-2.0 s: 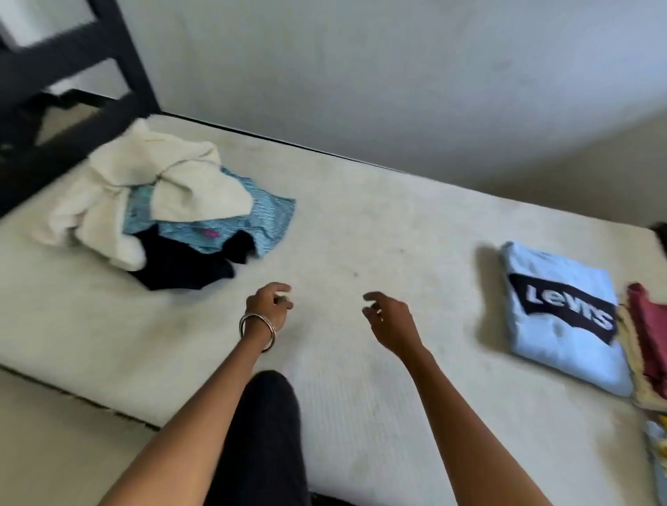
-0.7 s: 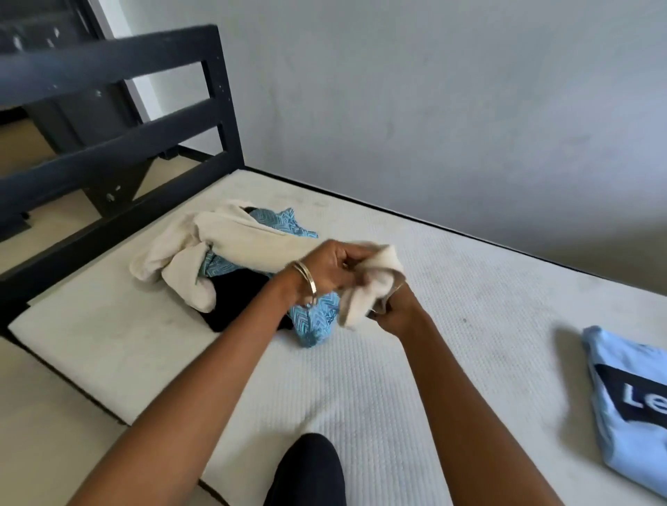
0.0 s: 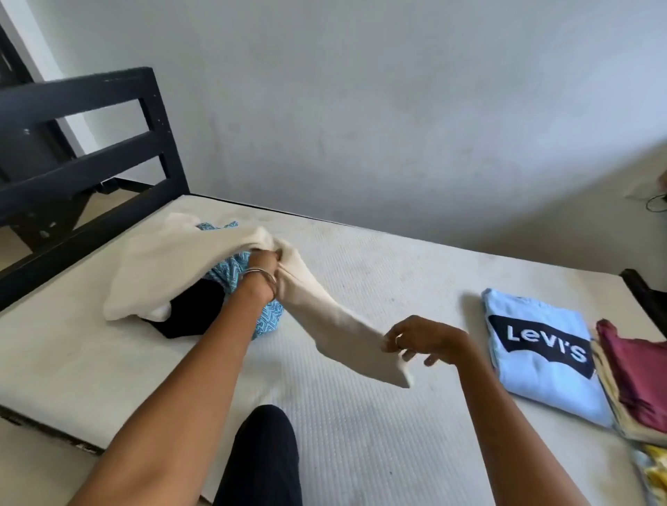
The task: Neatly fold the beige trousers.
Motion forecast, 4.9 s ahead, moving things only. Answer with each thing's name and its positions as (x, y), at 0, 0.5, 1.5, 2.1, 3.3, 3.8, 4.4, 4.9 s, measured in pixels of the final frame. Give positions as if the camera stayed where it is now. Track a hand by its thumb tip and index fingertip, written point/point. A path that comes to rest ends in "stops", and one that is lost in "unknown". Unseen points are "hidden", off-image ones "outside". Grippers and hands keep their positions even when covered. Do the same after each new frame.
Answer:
beige trousers: (255, 242) (345, 366) (359, 380) (460, 384) (419, 353) (426, 358) (413, 364) (453, 363)
left hand: (291, 252)/(292, 250) (385, 428)/(380, 428) (386, 322)/(380, 325) (467, 232)/(487, 221) (319, 267)/(351, 269) (334, 279)/(324, 277) (397, 269)/(389, 255) (456, 265)/(474, 241)
right hand: (380, 342)/(382, 345) (457, 333)/(451, 338) (339, 379)/(375, 344) (485, 264)/(498, 238) (512, 325)/(536, 321) (540, 300)/(552, 295) (435, 284)/(456, 264) (455, 266)/(467, 248)

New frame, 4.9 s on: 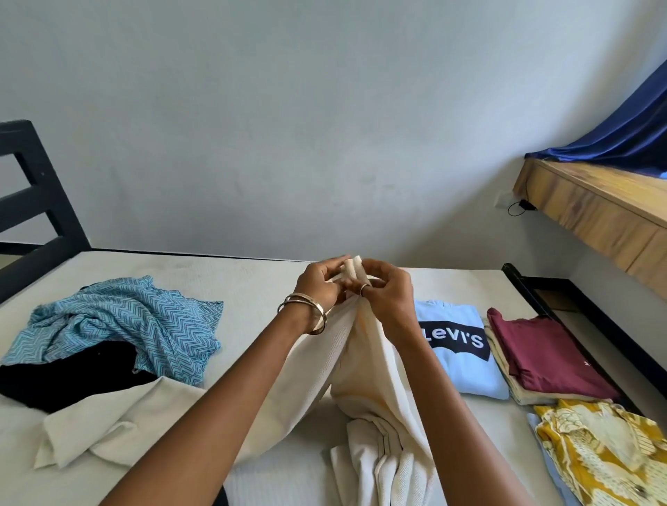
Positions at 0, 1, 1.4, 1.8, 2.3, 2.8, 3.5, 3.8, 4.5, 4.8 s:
beige trousers: (349, 370) (351, 335) (355, 220) (342, 229) (387, 212) (342, 279) (315, 267) (317, 274) (305, 278) (349, 285)
left hand: (349, 283)/(359, 259) (335, 219)/(345, 210) (354, 30)/(359, 28) (374, 72)/(386, 67) outside (296, 37)/(304, 35) (290, 33)/(301, 33) (237, 54)/(247, 53) (233, 65)/(242, 66) (206, 127)/(212, 103)
right hand: (347, 284)/(355, 267) (367, 307)/(367, 292) (425, 219)/(425, 192) (321, 238)/(351, 253) (466, 196)/(451, 182) (425, 251)/(405, 245) (350, 297)/(355, 303) (380, 300)/(374, 298) (356, 310)/(365, 309) (428, 271)/(439, 281)

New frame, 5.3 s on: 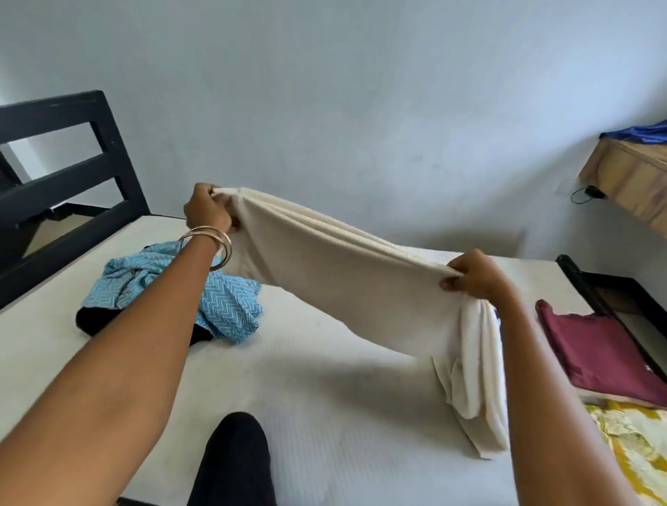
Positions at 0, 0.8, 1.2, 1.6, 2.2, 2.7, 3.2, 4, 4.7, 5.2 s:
beige trousers: (375, 292) (341, 378) (326, 368) (336, 381) (337, 382) (358, 378) (343, 380) (347, 370) (398, 400) (360, 364)
left hand: (220, 199)/(216, 196) (167, 392)/(163, 412) (174, 350)/(169, 343) (189, 395)/(146, 396) (368, 459)/(379, 421) (381, 465)/(387, 406) (439, 477)/(422, 415) (420, 341)/(427, 328) (477, 311)/(492, 294) (489, 325)/(512, 312)
right hand: (453, 284)/(463, 284) (344, 466)/(329, 431) (343, 436)/(329, 417) (347, 444)/(320, 425) (431, 425)/(431, 428) (494, 381)/(519, 367) (472, 403)/(477, 396) (556, 410)/(562, 405) (604, 502)/(615, 503) (535, 433)/(543, 416)

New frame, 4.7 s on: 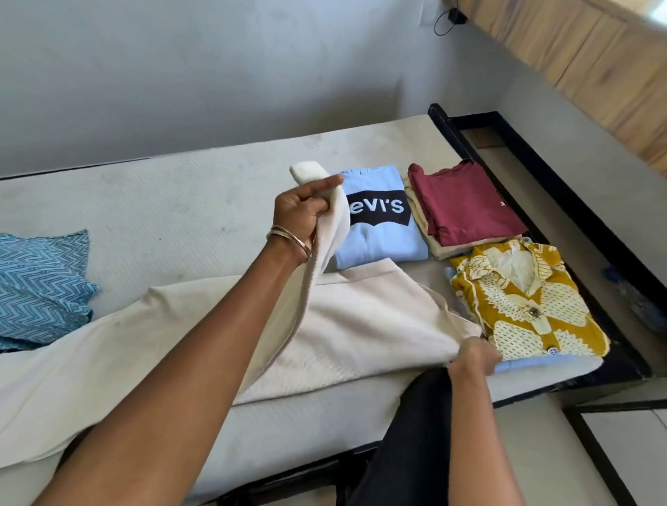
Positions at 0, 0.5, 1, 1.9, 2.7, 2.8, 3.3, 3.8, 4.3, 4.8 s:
beige trousers: (271, 339) (214, 320) (243, 314) (249, 334) (252, 336) (253, 335) (256, 338) (263, 337) (252, 343) (255, 341)
left hand: (327, 211)/(338, 184) (343, 224)/(361, 202) (379, 234)/(398, 213) (325, 375)/(318, 344) (327, 356)/(329, 357) (327, 358)/(329, 358) (330, 393)/(335, 360) (323, 379)/(330, 367) (319, 383)/(351, 368) (348, 378)/(353, 338)
right hand: (470, 341)/(479, 336) (417, 301)/(423, 282) (428, 272)/(433, 274) (438, 324)/(454, 335) (445, 325)/(464, 314) (457, 318)/(468, 315) (468, 337)/(488, 347) (477, 306)/(484, 311) (459, 317)/(459, 307) (447, 293)/(451, 290)

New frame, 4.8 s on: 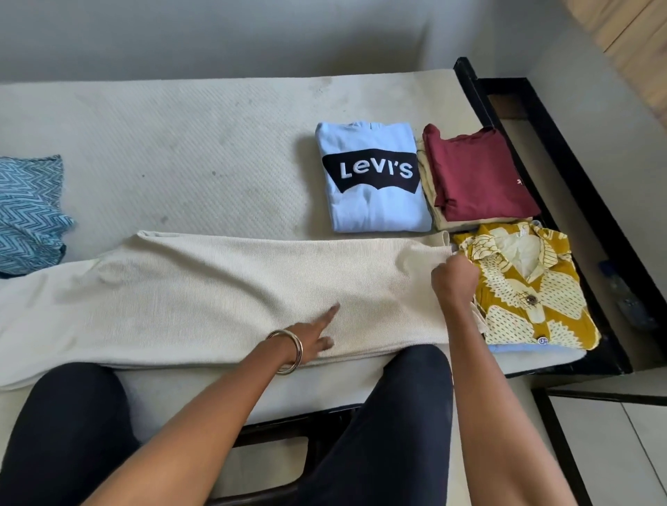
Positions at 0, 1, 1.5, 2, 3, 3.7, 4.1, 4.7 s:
beige trousers: (240, 297) (240, 297) (225, 305) (230, 298) (311, 262) (341, 295) (352, 291) (382, 277)
left hand: (332, 344)/(341, 305) (321, 350)/(335, 310) (88, 321)/(92, 316) outside/(0, 358) (325, 329)/(336, 276) (239, 310)/(221, 296) (251, 304)/(245, 301) (253, 250)/(253, 211)
right hand: (445, 270)/(450, 267) (406, 290)/(409, 279) (297, 310)/(304, 295) (153, 328)/(160, 307) (421, 257)/(377, 243) (438, 307)/(470, 299) (256, 339)/(277, 301) (285, 234)/(268, 227)

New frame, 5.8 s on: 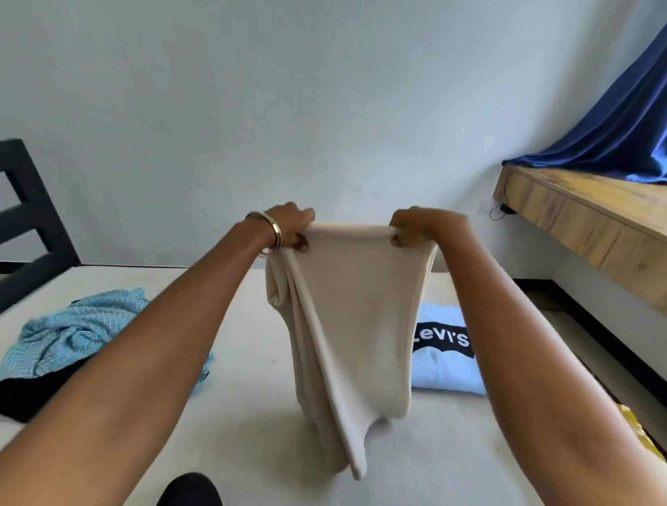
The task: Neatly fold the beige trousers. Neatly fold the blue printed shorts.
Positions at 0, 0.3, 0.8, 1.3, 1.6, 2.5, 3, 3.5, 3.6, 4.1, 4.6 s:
beige trousers: (354, 323) (339, 299) (334, 346) (338, 462) (339, 431) (334, 440) (391, 442) (465, 476) (469, 473) (488, 457) (488, 457)
left hand: (303, 248)/(303, 224) (288, 200)/(293, 197) (280, 368)/(290, 365) outside/(282, 505) (297, 365)/(298, 354) (301, 391)/(287, 407) (362, 393)/(364, 410) (440, 479)/(407, 433) (437, 485)/(411, 437) (327, 420)/(331, 414) (152, 406)/(153, 400)
right hand: (399, 242)/(401, 244) (392, 211)/(384, 206) (371, 381)/(364, 374) outside (363, 362)/(368, 364) (364, 397)/(375, 412) (438, 404)/(437, 399) (474, 446)/(486, 420) (446, 460)/(451, 428) (359, 406)/(361, 395) (207, 382)/(211, 376)

